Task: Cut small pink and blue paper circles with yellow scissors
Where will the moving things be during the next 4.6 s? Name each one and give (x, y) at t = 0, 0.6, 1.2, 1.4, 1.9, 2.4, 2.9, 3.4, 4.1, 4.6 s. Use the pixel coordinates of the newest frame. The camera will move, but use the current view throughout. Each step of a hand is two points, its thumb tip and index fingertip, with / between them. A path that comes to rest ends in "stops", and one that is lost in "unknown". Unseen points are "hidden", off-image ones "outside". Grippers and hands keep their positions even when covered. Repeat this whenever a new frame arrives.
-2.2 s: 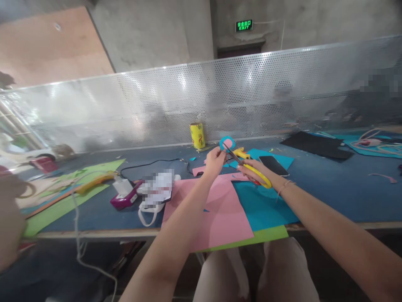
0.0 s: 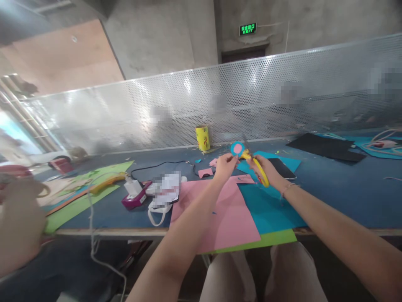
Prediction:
blue paper circle with pink center: (237, 148) (246, 155) (246, 155) (243, 152) (241, 151) (244, 154) (244, 157) (242, 155) (245, 159) (246, 158)
left hand: (237, 156)/(237, 164) (244, 164)/(245, 171) (242, 163)/(243, 171) (241, 161)/(242, 168) (241, 159)/(239, 166) (244, 161)/(242, 169) (245, 164)/(242, 172) (243, 162)/(239, 169) (245, 167)/(237, 172) (244, 166)/(238, 172)
right hand: (244, 161)/(249, 163) (245, 161)/(254, 161) (246, 163)/(252, 161) (245, 163)/(251, 160) (246, 162)/(250, 157) stops

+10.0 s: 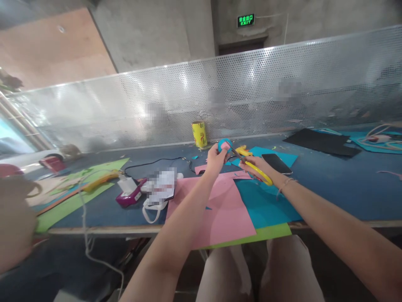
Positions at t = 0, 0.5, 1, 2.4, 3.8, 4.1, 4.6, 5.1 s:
yellow and red scissors: (247, 164) (248, 163) (247, 163) (248, 164) hidden (251, 157) stops
blue paper circle with pink center: (225, 146) (224, 146) (223, 145) hidden (223, 145) (230, 149) (237, 155) (236, 156)

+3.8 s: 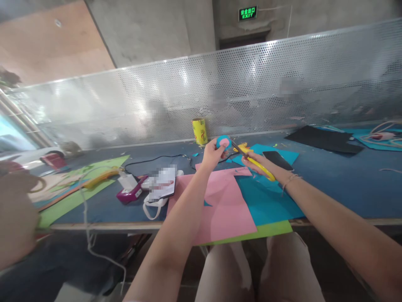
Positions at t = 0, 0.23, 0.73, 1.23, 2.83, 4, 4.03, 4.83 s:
yellow and red scissors: hidden (252, 155) (252, 153) (252, 154) (251, 156) (251, 156) (251, 156) (247, 162)
blue paper circle with pink center: (224, 143) (231, 146) (238, 152) (237, 153) (237, 153) (239, 155) (239, 155) (223, 143)
left hand: (227, 144)/(224, 146) (234, 147)/(230, 150) (242, 153)/(238, 155) (242, 154)/(238, 156) (238, 154)/(237, 156) (243, 157)/(237, 159) (243, 156)/(237, 159) (228, 145)/(224, 146)

